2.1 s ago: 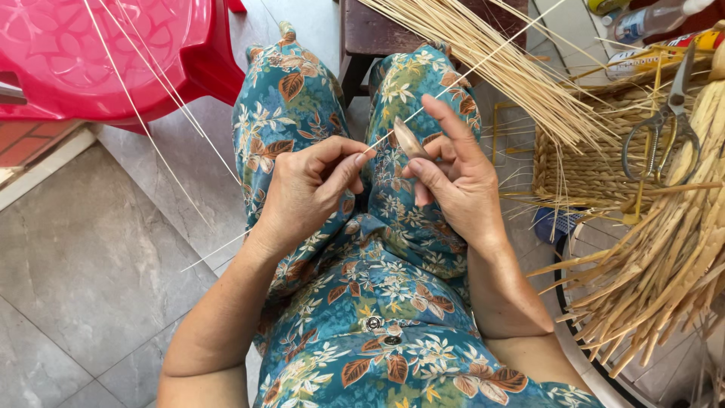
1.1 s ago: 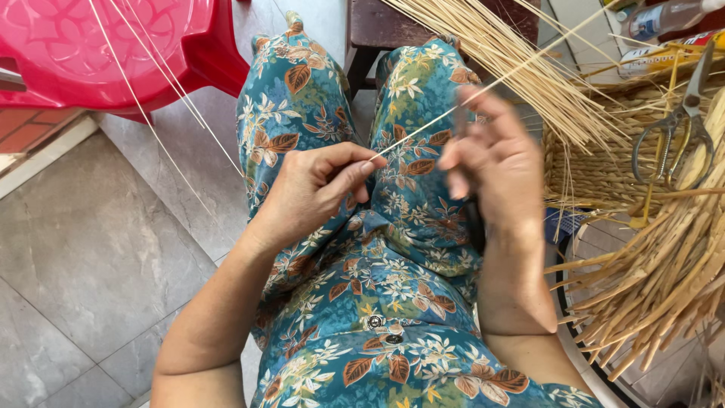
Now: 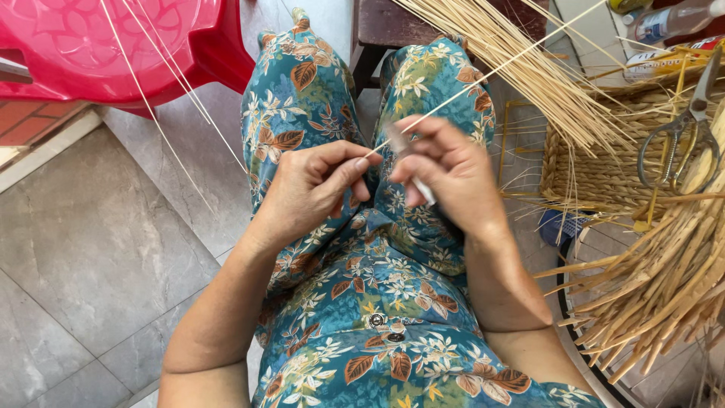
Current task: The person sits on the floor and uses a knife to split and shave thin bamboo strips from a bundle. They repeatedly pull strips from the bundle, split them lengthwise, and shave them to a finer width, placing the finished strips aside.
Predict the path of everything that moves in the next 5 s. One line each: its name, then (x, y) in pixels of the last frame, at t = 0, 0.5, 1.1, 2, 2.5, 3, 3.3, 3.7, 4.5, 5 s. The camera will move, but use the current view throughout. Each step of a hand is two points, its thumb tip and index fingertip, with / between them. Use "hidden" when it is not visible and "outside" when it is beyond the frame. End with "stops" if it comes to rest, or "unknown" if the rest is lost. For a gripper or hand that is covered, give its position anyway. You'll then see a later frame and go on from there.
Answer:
black-handled knife: (421, 185) (495, 144) (423, 160) (470, 147) (482, 201) (436, 160) (456, 155) (423, 166) (485, 137) (526, 118)
thin bamboo strip: (397, 136) (405, 145) (392, 159) (439, 123) outside (456, 92) (447, 106) (420, 129) (405, 153) (419, 149)
left hand: (363, 159)/(379, 159) (338, 180)/(356, 182) (367, 174)/(376, 150) (385, 174)/(397, 161) outside (379, 131)/(390, 101) (373, 164)/(375, 134) (383, 171)/(396, 164) (344, 198)/(356, 175) (340, 201)/(355, 196)
right hand: (407, 159)/(403, 128) (495, 109)/(493, 82) (418, 143)/(413, 120) (464, 114)/(462, 89) (481, 206)/(468, 172) (436, 129)/(426, 83) (460, 122)/(445, 89) (420, 148)/(414, 112) (480, 109)/(479, 88) (534, 82)/(539, 63)

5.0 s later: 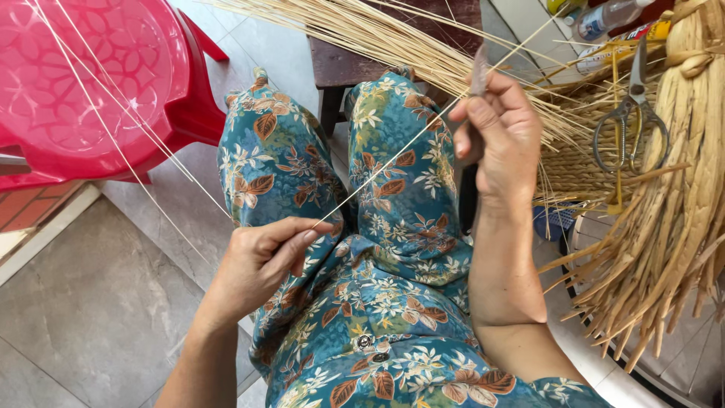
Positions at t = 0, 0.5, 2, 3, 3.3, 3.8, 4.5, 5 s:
black-handled knife: (473, 130) (469, 179) (414, 171) (404, 176) (404, 167) (418, 164) (518, 19) (486, 11)
thin bamboo strip: (374, 176) (313, 183) (101, 213) (104, 150) (80, 122) (54, 96) hidden hidden
small bunch of thin bamboo strips: (125, 113) (125, 113) (125, 113) (90, 127) (69, 104) (75, 85) stops
left hand: (312, 234)/(326, 226) (286, 217)/(303, 207) (106, 182)/(129, 165) (103, 117)/(63, 96) (109, 108)/(43, 82) (115, 15)/outside (331, 16)/(338, 9) (335, 17)/(342, 10)
right hand: (472, 98)/(475, 80) (464, 132)/(466, 87) (399, 126)/(394, 90) (387, 138)/(377, 117) (390, 132)/(379, 111) (404, 130)/(392, 110) (497, 30)/(501, 19) outside

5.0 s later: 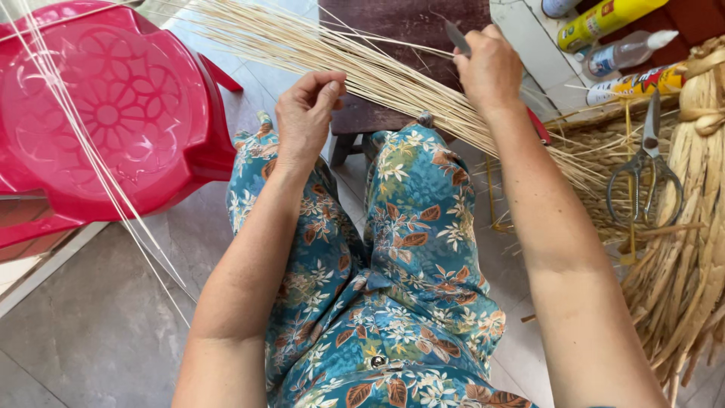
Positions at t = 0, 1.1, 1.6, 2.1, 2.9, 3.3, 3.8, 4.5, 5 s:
black-handled knife: (481, 68) (595, 7) hidden hidden (429, 178) (409, 255) (405, 266) (465, 231) (504, 206)
long bamboo strip: (391, 42) outside hidden hidden hidden (341, 59) (363, 138) (391, 237) (353, 209)
left hand: (337, 81)/(344, 74) (427, 112)/(421, 64) (424, 103)/(418, 59) (492, 115)/(488, 45) outside/(12, 9) outside unknown
right hand: (455, 53)/(461, 49) (552, 1)/outside unknown

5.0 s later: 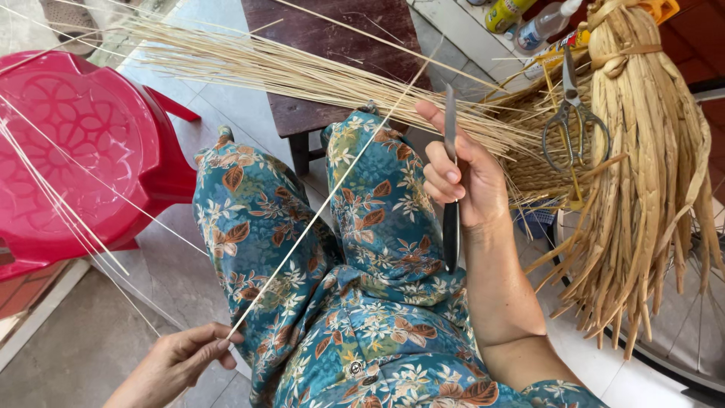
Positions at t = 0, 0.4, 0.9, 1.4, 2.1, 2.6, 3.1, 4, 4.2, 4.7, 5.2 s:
black-handled knife: (451, 176) (435, 80) (383, 63) (383, 63) (383, 63) (383, 63) (383, 63) (383, 63) (383, 63) (383, 63) (381, 68)
metal scissors: (572, 109) (572, 109) (572, 109) (583, 104) (566, 85) (560, 94) (581, 104) (504, 130) stops
long bamboo strip: (323, 210) (289, 175) (306, 143) (328, 147) (352, 164) (321, 155) (101, 286) (317, 183) (178, 163) (137, 403) (254, 248)
left hand: (225, 339)/(236, 337) (222, 322)/(239, 313) (227, 319)/(242, 306) (230, 309)/(247, 296) (227, 317)/(239, 310) (215, 316)/(229, 305) (103, 277)/(124, 262) outside outside (244, 302)/(225, 264) (272, 224)/(280, 212)
right hand: (462, 137)/(421, 107) (417, 39)/(415, 19) (448, 40)/(452, 13) (565, 149)/(591, 116) (560, 119)/(524, 85) (536, 110)/(538, 84) (566, 126)/(592, 99) (370, 224)/(337, 213) (391, 195)/(384, 192) (290, 249)/(282, 239) (374, 70)/(383, 54)

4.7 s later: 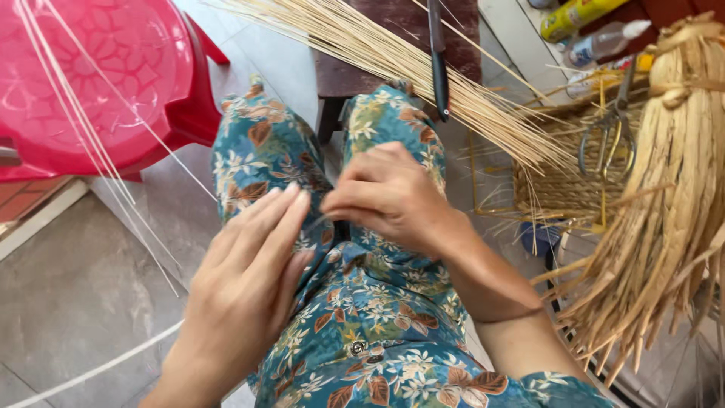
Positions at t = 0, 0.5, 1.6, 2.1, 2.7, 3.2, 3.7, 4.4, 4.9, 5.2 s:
black-handled knife: (437, 51) (445, 65) (433, 192) (421, 201) (418, 202) (416, 203) (412, 204) (408, 205) (420, 197) (394, 200)
long bamboo strip: (181, 325) (307, 207) (314, 256) (355, 215) (358, 208) (356, 202) (359, 200) (362, 194) (362, 188) (353, 170)
left hand: (298, 253)/(291, 212) (329, 187)/(340, 178) (367, 217)/(375, 176) (364, 219)/(370, 173) (362, 217)/(366, 166) (356, 210)/(370, 161) (359, 202)/(368, 164) (363, 194)/(369, 169) (364, 201)/(362, 188) (344, 172)/(337, 152)
right hand: (339, 216)/(336, 204) (441, 65)/(453, 51) (448, 211)/(409, 138) (434, 220)/(403, 148) (433, 217)/(400, 154) (430, 214)/(400, 149) (426, 219)/(399, 151) (423, 222)/(400, 154) (437, 203)/(406, 137) (408, 191)/(371, 145)

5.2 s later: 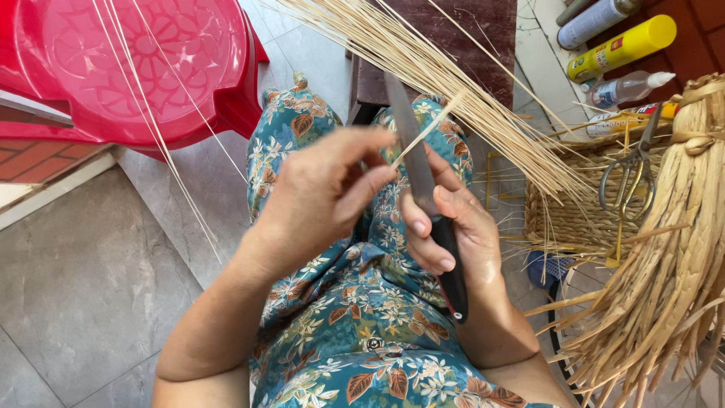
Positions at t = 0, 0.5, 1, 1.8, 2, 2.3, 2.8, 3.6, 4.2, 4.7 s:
black-handled knife: (425, 198) (408, 210) (410, 193) (350, 223) (385, 202) (393, 199) (349, 210) (374, 204) (387, 205) (395, 200)
long bamboo strip: (397, 162) (341, 193) (391, 144) (362, 156) (408, 126) (413, 122) (360, 131) (370, 143) (380, 155) (370, 174)
left hand: (390, 163)/(387, 142) (445, 102)/(418, 100) (427, 65)/(395, 53) unknown
right hand: (447, 188)/(412, 142) (421, 194)/(389, 158) (422, 180)/(389, 152) (355, 211)/(323, 187) (388, 184)/(354, 160) (399, 174)/(365, 153) (358, 199)/(325, 183) (374, 185)/(342, 167) (393, 188)/(363, 170) (406, 187)/(378, 173)

